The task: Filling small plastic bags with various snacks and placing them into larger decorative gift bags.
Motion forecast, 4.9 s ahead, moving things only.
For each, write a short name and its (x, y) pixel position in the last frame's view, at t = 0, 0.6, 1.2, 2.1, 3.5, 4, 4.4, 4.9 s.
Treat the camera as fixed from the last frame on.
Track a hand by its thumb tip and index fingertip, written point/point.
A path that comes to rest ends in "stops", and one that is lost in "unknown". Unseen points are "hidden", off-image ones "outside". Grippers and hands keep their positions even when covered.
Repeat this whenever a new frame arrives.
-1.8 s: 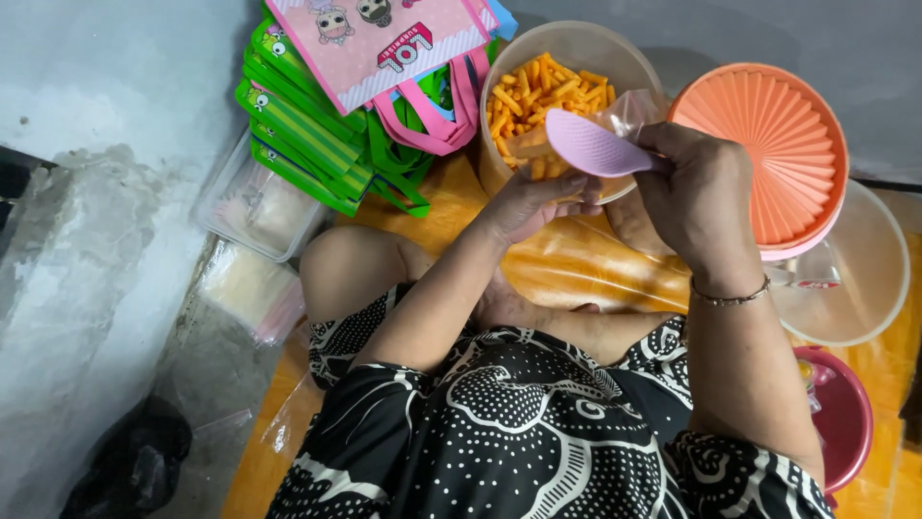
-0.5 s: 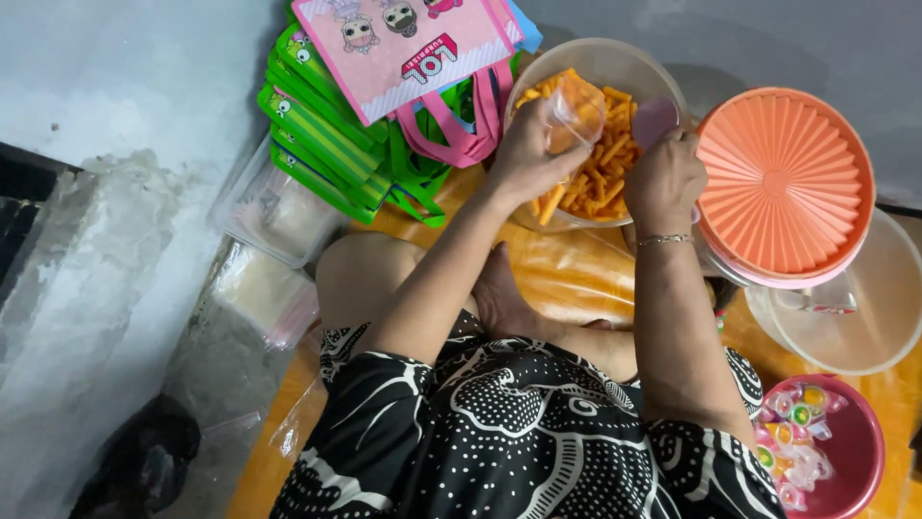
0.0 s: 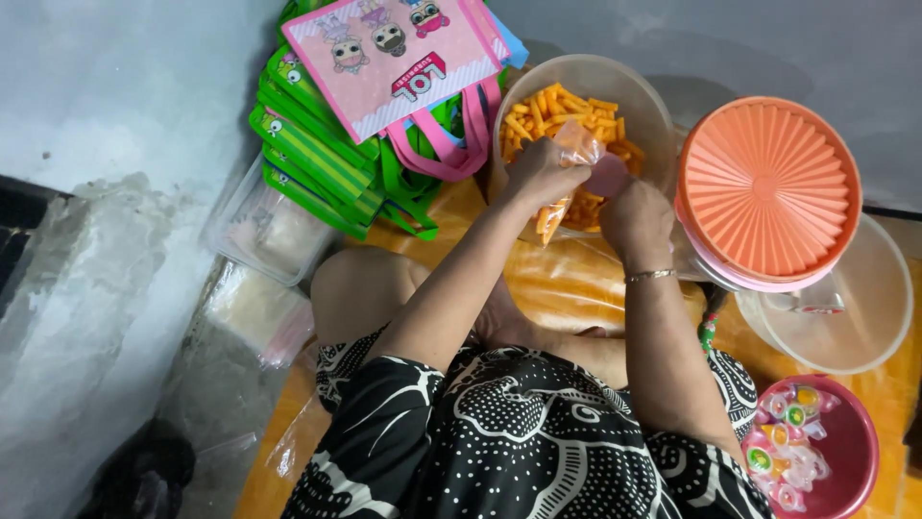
lilac plastic rice paddle: (611, 179) (608, 163) (606, 146) (672, 124) hidden (629, 135) (656, 119) (662, 136)
small clear zip bag of orange snack sticks: (568, 164) (575, 165) (579, 136) (577, 124) (584, 152) (563, 129) (590, 133) (576, 127)
left hand: (599, 171)/(571, 166) (593, 182)/(577, 158) (600, 164)/(581, 111) (592, 153)/(576, 93) (597, 172)/(583, 139) (585, 155)/(567, 103) (610, 156)/(584, 99) (582, 154)/(565, 98)
right hand: (614, 204)/(621, 196) (587, 183)/(587, 181) (618, 168)/(616, 152) (681, 161)/(691, 123) (593, 172)/(587, 174) (633, 159)/(634, 143) (679, 155)/(680, 114) (649, 173)/(668, 143)

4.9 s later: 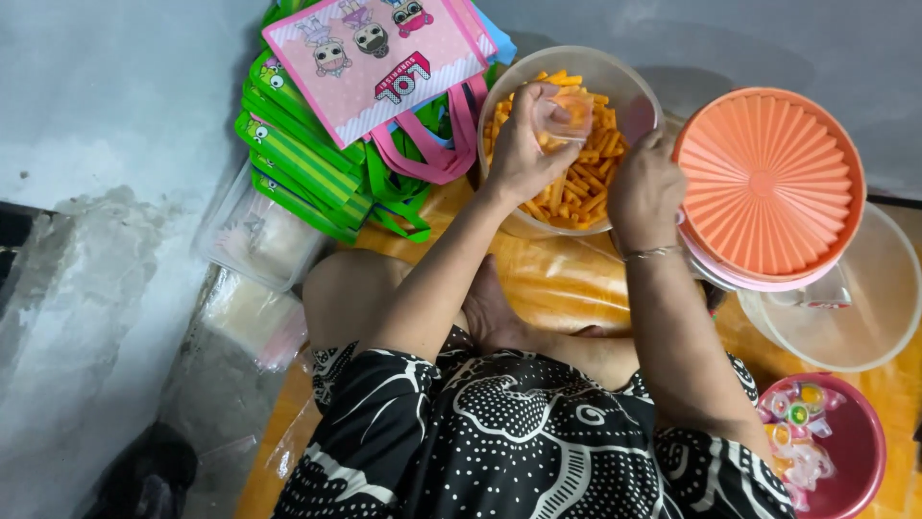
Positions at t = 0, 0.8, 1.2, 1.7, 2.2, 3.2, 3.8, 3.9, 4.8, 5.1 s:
lilac plastic rice paddle: (655, 124) hidden hidden (610, 127) (632, 104) (468, 220) (644, 103) (655, 108) (619, 154) (615, 166)
small clear zip bag of orange snack sticks: (566, 118) (586, 146) (584, 147) (555, 123) (588, 122) (583, 118) (602, 148) (603, 156) (603, 180) (598, 201)
left hand: (574, 146)/(553, 90) (588, 156)/(573, 138) (589, 165)/(576, 137) (562, 145)/(543, 101) (608, 142)/(581, 94) (586, 139)/(566, 100) (591, 182)/(587, 102) (578, 197)/(599, 132) (606, 213)/(613, 140) (607, 216)/(615, 158)
right hand: (644, 162)/(661, 131) (604, 182)/(607, 182) (587, 160)/(578, 171) (618, 156)/(613, 142) (663, 136)/(656, 94) (509, 218)/(499, 198) (643, 134)/(649, 123) (658, 138)/(662, 126) (648, 172)/(640, 146) (643, 184)/(637, 140)

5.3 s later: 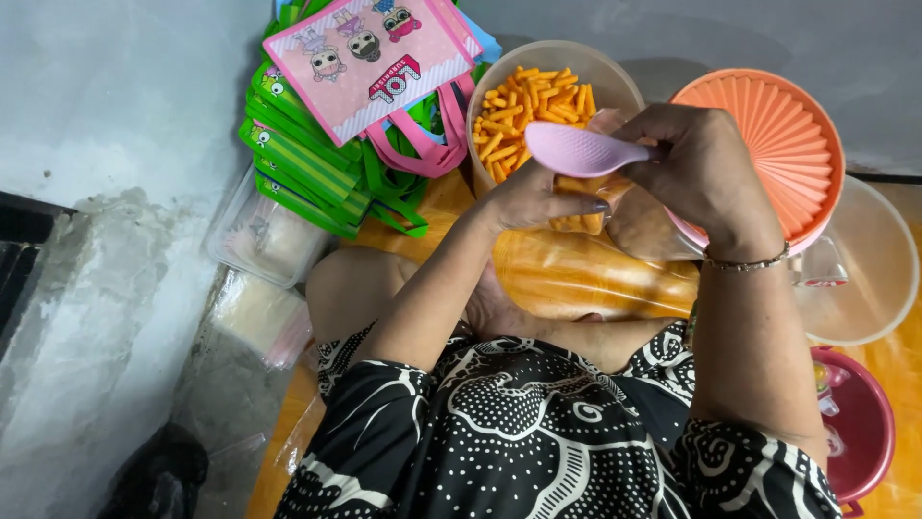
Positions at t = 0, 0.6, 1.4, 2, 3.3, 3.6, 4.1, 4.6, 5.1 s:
lilac plastic rice paddle: (598, 153) (619, 164) (606, 156) (585, 136) (571, 128) (595, 126) (584, 129) (557, 136) (575, 116)
small clear zip bag of orange snack sticks: (583, 192) (583, 200) (571, 174) (512, 159) (499, 167) (493, 150) (466, 166) (491, 174) (495, 159)
left hand: (597, 211)/(603, 160) (587, 210)/(604, 169) (586, 212)/(554, 113) (549, 171)/(512, 120) (533, 177)/(499, 132) (523, 160)/(487, 116) (500, 177)/(464, 138) (518, 188)/(489, 148) (533, 169)/(501, 121)
right hand: (628, 169)/(624, 143) (639, 183)/(637, 147) (628, 177)/(616, 155) (602, 140)/(623, 154) (585, 147)/(587, 141) (608, 146)/(616, 133) (584, 108)/(591, 144) (568, 153)/(565, 140) (581, 134)/(578, 128)

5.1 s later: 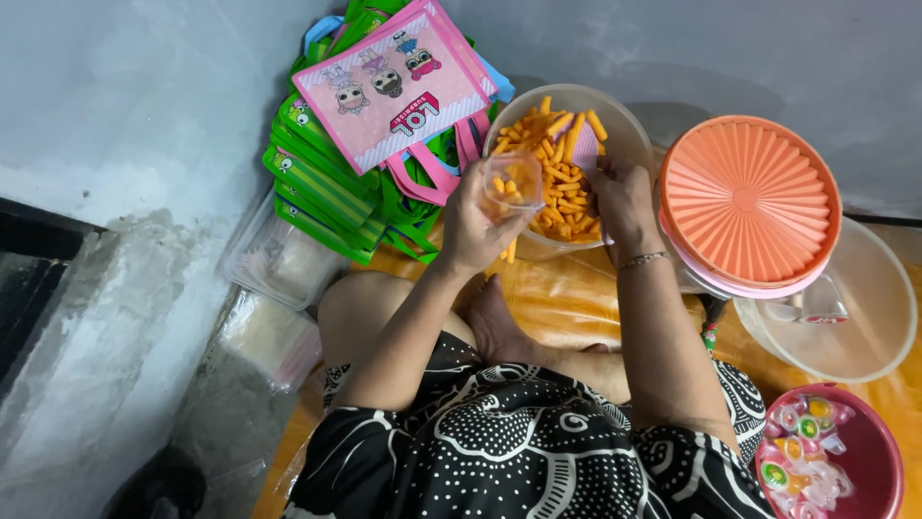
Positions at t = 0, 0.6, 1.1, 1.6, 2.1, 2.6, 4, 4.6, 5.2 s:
lilac plastic rice paddle: (586, 154) (644, 119) (621, 116) (591, 116) (638, 127) (604, 158) (587, 237) (510, 223) (554, 117)
small clear zip bag of orange snack sticks: (511, 192) (568, 140) (579, 142) (584, 156) (591, 188) (580, 213) (460, 233) (364, 246) (394, 252)
round orange ribbed lid: (749, 199) (749, 199) (749, 199) (749, 199) (749, 199) (749, 199) (684, 182) (557, 142) (550, 144)
left hand: (546, 202)/(518, 157) (592, 161)/(560, 115) (600, 171)/(569, 112) (602, 169)/(589, 128) (596, 192)/(603, 160) (591, 213)/(608, 183) (459, 210)/(462, 188) (346, 232)/(335, 202) (389, 235)/(379, 207)
right hand: (593, 171)/(590, 165) (664, 143)/(658, 129) (654, 145)/(646, 110) (599, 143)/(601, 127) (639, 149)/(631, 137) (614, 173)/(604, 169) (623, 258)/(617, 238) (538, 233)/(539, 217) (578, 135)/(585, 137)

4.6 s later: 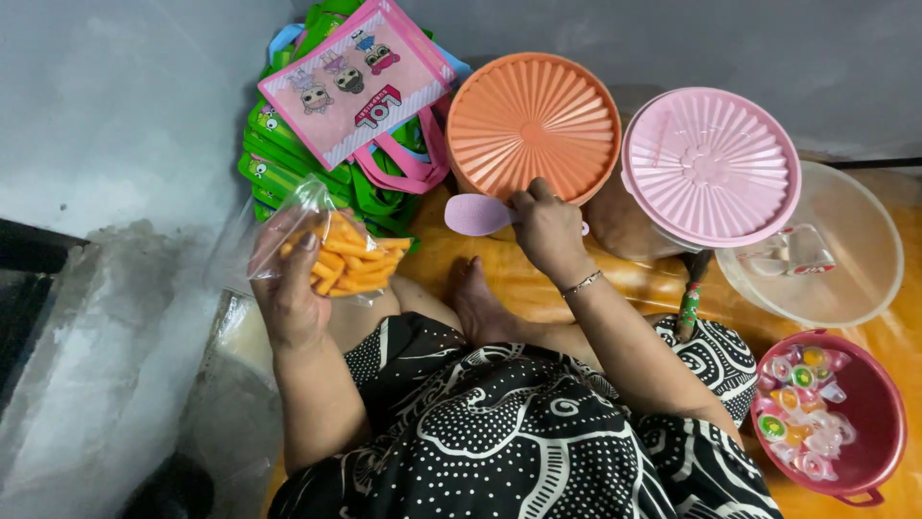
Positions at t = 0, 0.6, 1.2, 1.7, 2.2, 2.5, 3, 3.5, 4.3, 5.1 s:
lilac plastic rice paddle: (493, 215) (526, 105) (568, 134) (532, 149) stops
small clear zip bag of orange snack sticks: (340, 252) (371, 255) (470, 221) (531, 144) (540, 151) (540, 158) (515, 243) (506, 286) (527, 303) (517, 292)
left hand: (320, 240)/(307, 211) (364, 239)/(352, 212) (477, 206)/(473, 175) (543, 159)/(536, 79) (536, 171)/(533, 107) (542, 154)/(548, 139) (508, 204)/(510, 207) (502, 252)/(505, 257) (519, 287)/(519, 291) (516, 271)/(516, 262)
right hand: (522, 223)/(521, 206) (552, 121)/(560, 122) (569, 161)/(586, 141) (559, 141)/(562, 102) (548, 138)/(565, 112) (553, 149)/(564, 142) (566, 227)/(578, 226) (546, 265)/(553, 260) (536, 292)/(543, 289) (552, 281)/(560, 286)

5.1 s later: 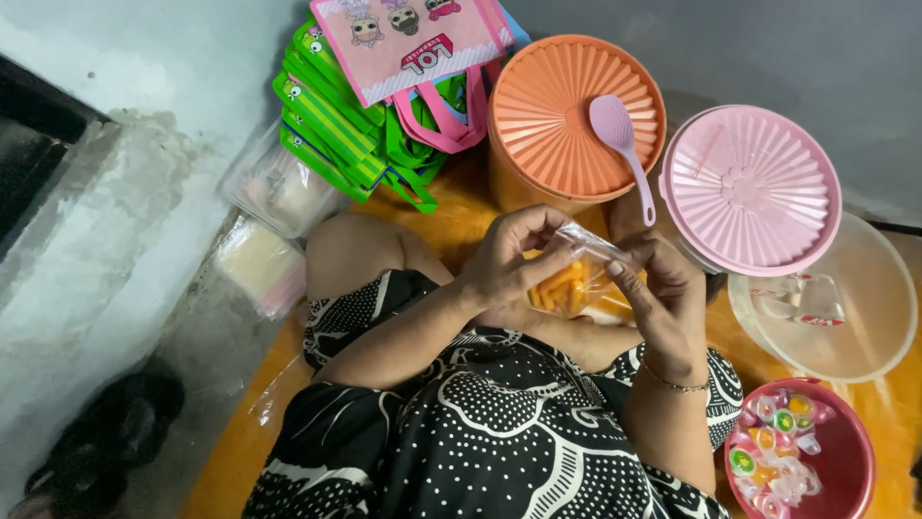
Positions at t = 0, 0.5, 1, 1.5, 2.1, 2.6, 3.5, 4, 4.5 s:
small clear zip bag of orange snack sticks: (569, 272) (588, 271) (579, 294) (581, 294) (589, 291) (586, 300) (592, 292) (600, 291) (583, 291)
left hand: (581, 250)/(579, 242) (593, 259)/(589, 261) (601, 305)/(606, 265) (605, 283)/(605, 265) (598, 277)/(598, 277) (605, 284)/(605, 276) (602, 275)/(600, 279) (597, 274)/(589, 278) (590, 262)/(576, 272)
right hand: (605, 270)/(611, 276) (628, 269)/(634, 271) (633, 267)/(631, 272) (620, 274)/(625, 278) (613, 280)/(615, 278) (614, 281)/(619, 288) (600, 289)/(612, 291) stops

